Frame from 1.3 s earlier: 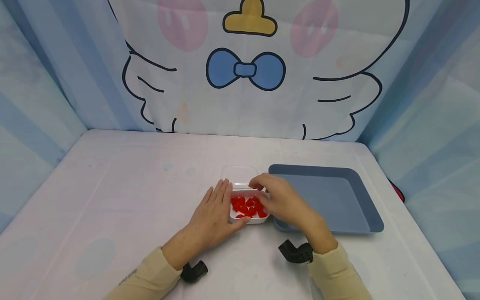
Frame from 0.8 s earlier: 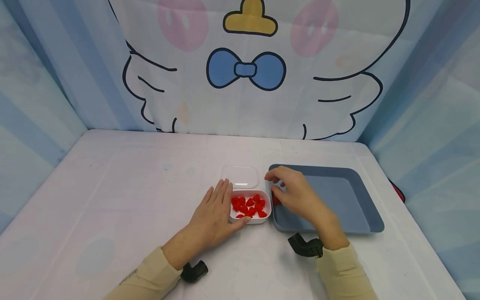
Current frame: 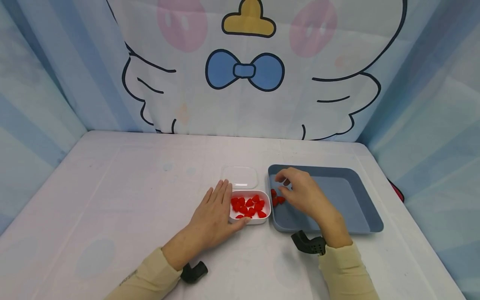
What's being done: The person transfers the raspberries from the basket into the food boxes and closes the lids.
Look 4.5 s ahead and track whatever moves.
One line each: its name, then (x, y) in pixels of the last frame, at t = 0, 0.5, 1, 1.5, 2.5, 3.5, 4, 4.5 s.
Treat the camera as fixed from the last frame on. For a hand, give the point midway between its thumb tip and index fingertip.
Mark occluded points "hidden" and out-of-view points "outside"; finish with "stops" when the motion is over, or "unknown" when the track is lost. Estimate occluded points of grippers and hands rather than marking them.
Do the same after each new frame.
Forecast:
red raspberry: (281, 200) (281, 200) (281, 200) (280, 200) (280, 199) (283, 193) (283, 188) (278, 186)
right hand: (278, 185) (280, 188) (279, 192) (278, 194) (279, 197) (282, 195) (280, 192) (271, 189)

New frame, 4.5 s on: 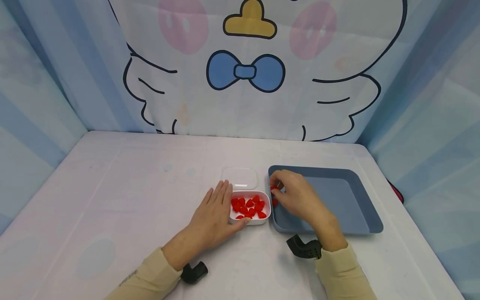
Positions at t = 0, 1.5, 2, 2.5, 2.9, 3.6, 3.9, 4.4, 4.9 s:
red raspberry: (278, 187) (253, 200) hidden hidden hidden hidden hidden hidden hidden
right hand: (272, 190) (250, 199) (261, 191) (274, 182) (276, 183) (278, 187) stops

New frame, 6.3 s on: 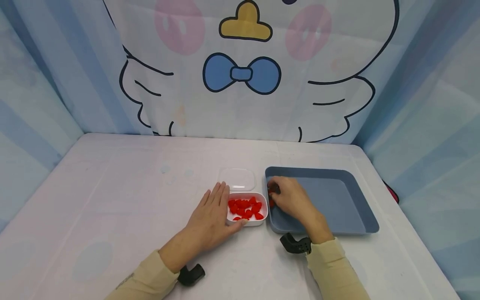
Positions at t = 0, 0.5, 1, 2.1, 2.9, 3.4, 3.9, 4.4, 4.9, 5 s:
red raspberry: (272, 192) (271, 186) (266, 188) (257, 200) hidden hidden hidden hidden hidden hidden
red raspberry: (272, 204) (272, 204) (272, 204) (272, 204) (272, 204) (272, 204) (272, 202) (273, 200) (274, 194) (274, 193)
right hand: (271, 191) (271, 186) (264, 188) (255, 196) (270, 190) (271, 194) (271, 199) (271, 202) (274, 196) (274, 194)

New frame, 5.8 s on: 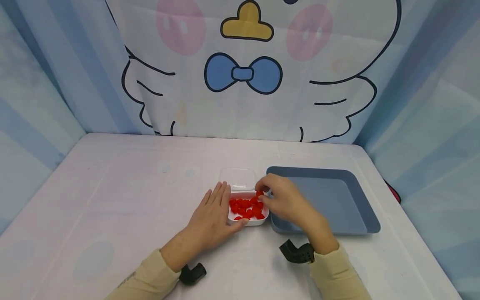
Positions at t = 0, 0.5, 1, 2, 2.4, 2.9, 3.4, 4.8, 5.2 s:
clear plastic lid: (239, 179) (239, 179) (239, 179) (239, 179) (239, 179) (239, 179) (238, 180) (245, 167) (245, 171)
right hand: (258, 195) (253, 199) (261, 184) (249, 170) (246, 174) (243, 179) (242, 177) (262, 158) (263, 164)

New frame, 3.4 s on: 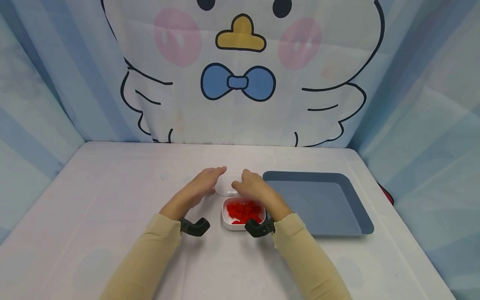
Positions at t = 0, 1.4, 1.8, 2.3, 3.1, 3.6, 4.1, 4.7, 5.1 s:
clear plastic lid: (234, 184) (241, 172) (241, 175) (240, 187) (244, 207) stops
left hand: (224, 169) (226, 167) (227, 171) (226, 187) (231, 209) (239, 216) (242, 211) stops
right hand: (239, 182) (258, 162) (258, 168) (258, 184) (265, 208) (254, 217) (248, 212) stops

